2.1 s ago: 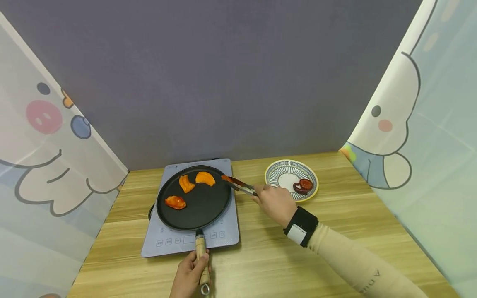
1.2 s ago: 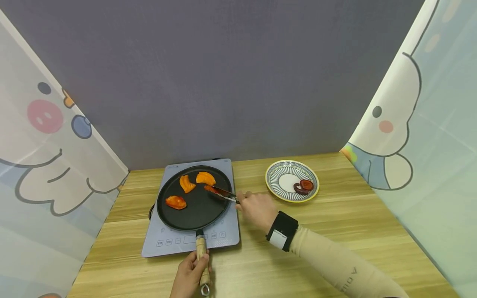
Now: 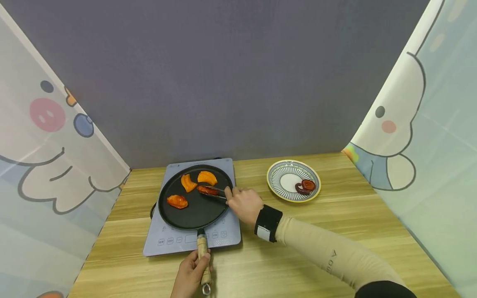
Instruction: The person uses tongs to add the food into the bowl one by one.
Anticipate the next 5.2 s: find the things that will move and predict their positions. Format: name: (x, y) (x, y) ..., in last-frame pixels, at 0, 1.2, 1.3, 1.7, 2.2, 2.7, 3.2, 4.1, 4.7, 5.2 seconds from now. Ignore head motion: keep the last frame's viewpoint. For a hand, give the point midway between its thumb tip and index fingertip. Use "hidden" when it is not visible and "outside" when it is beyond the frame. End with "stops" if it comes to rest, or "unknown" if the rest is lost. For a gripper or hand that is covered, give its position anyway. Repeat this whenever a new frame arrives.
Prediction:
metal tongs: (217, 194) (218, 195) (218, 195) (218, 194) (220, 197) (221, 199) (221, 199) (232, 198) (242, 196) (249, 197)
right hand: (225, 198) (229, 205) (229, 205) (227, 203) (228, 206) (232, 209) (232, 207) (242, 207) (254, 207) (261, 207)

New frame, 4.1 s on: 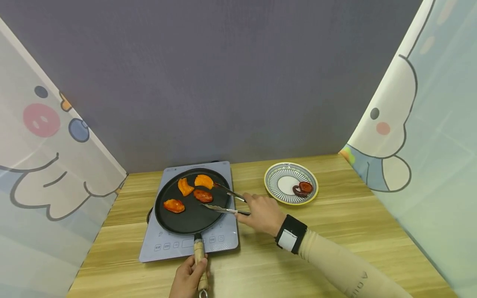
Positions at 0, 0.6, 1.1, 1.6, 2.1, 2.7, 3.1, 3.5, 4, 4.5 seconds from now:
metal tongs: (229, 201) (239, 199) (246, 200) (255, 201) (264, 199) (274, 197) (280, 195) (285, 196) (294, 195) (303, 194)
right hand: (239, 210) (251, 210) (259, 210) (268, 211) (278, 212) (287, 209) (294, 209) (298, 208) (307, 207) (315, 204)

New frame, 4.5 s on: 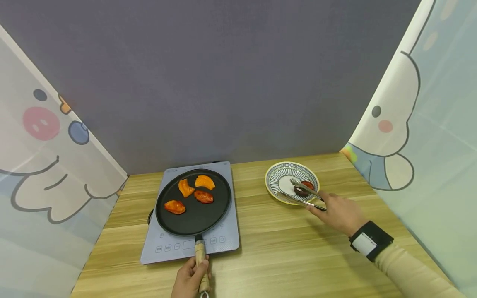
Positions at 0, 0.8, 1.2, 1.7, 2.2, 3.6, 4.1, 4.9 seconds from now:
metal tongs: (304, 194) (311, 196) (313, 195) (311, 195) (309, 196) (305, 193) (296, 190) (279, 190)
dark red octopus tentacle: (300, 192) (300, 192) (299, 190) (296, 190) (294, 189) (290, 185) (278, 182) (259, 180)
right hand: (316, 204) (328, 209) (329, 207) (327, 208) (326, 209) (322, 208) (311, 203) (292, 202)

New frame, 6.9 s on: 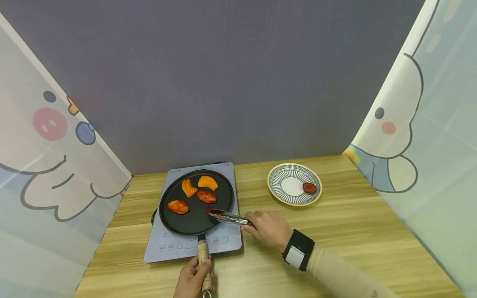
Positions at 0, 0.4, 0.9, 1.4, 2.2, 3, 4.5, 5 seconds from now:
metal tongs: (231, 218) (225, 222) (217, 221) (212, 221) (212, 222) (216, 226) (242, 209) (253, 209)
dark red octopus tentacle: (212, 211) (205, 217) (198, 218) (192, 219) stops
right hand: (245, 230) (237, 232) (230, 231) (224, 231) (224, 232) (222, 233) (252, 218) (264, 218)

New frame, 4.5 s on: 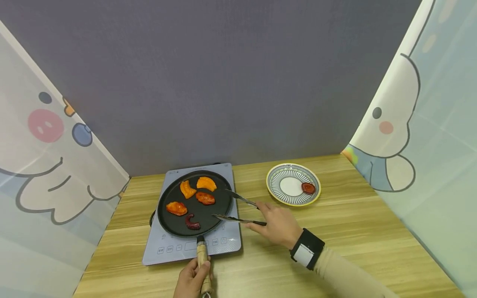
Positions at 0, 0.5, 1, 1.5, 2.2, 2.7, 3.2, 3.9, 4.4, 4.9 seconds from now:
metal tongs: (241, 209) (252, 210) (260, 209) (275, 205) (295, 200) (304, 196) (314, 192) stops
right hand: (251, 218) (263, 219) (272, 218) (287, 215) (304, 209) (317, 207) (328, 203) (330, 203) (326, 208) (325, 207)

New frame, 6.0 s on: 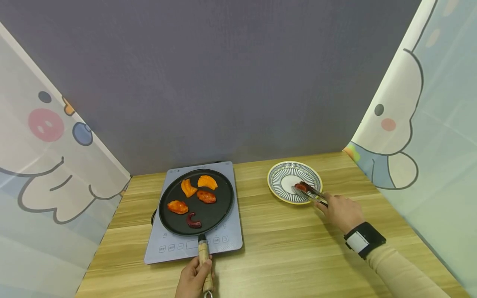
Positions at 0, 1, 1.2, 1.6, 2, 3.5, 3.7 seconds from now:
metal tongs: (312, 194) (311, 194) (310, 193) (305, 193) (299, 193) (263, 203) (258, 204)
round red food slice: (301, 187) (299, 187) (297, 187) (291, 185) (284, 185) (247, 195) (242, 197)
right hand: (325, 206) (324, 208) (323, 209) (315, 204) (310, 205) (273, 212) (268, 213)

